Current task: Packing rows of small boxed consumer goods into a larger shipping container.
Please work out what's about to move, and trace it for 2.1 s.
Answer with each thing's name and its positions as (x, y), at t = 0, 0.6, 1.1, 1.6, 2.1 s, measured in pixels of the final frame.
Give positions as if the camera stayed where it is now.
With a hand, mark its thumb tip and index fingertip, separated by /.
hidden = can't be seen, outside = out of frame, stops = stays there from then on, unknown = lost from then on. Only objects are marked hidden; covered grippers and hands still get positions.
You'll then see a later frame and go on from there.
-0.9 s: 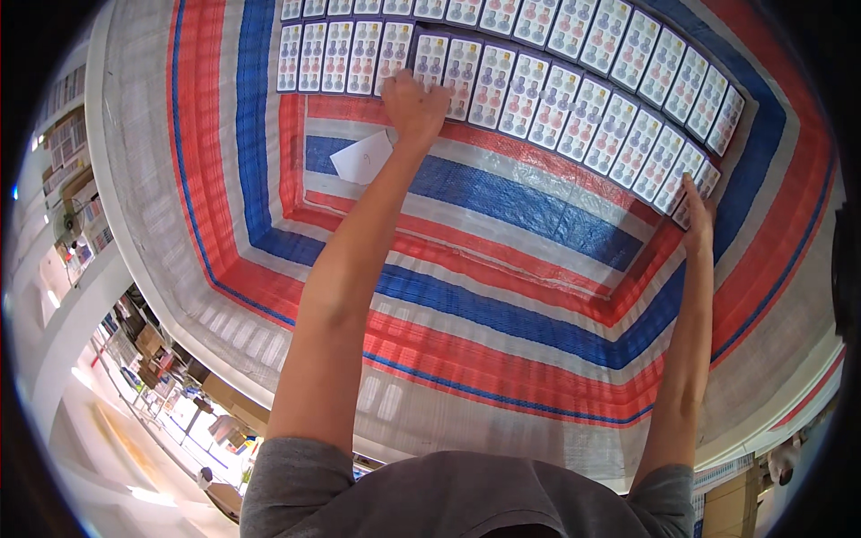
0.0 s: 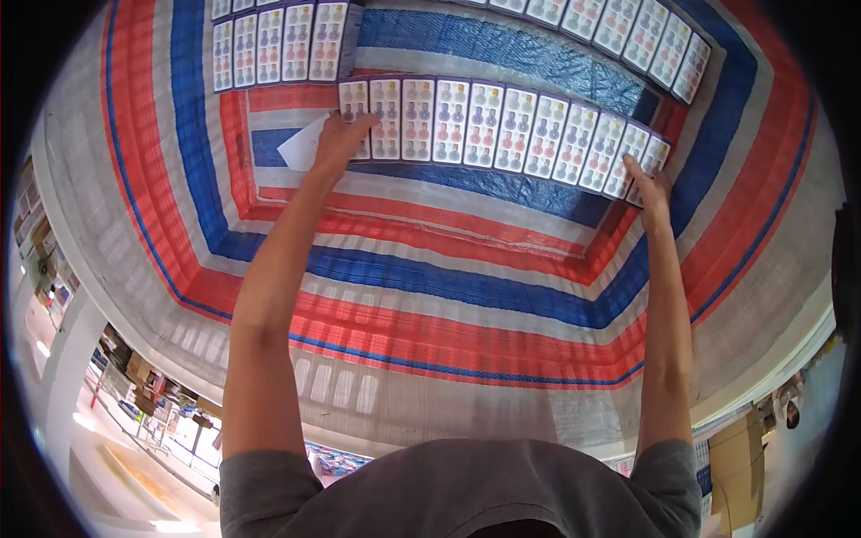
row of small printed boxes: (500, 128) (475, 148) (489, 154) stops
left hand: (373, 121)/(362, 120) (332, 132)/(304, 131) (348, 75)/(303, 67) (359, 163)/(339, 161) (359, 146)/(344, 148)
right hand: (629, 159)/(633, 156) (605, 177)/(617, 171) (613, 185)/(628, 176) (764, 315)/(783, 289) (675, 258)/(700, 222)

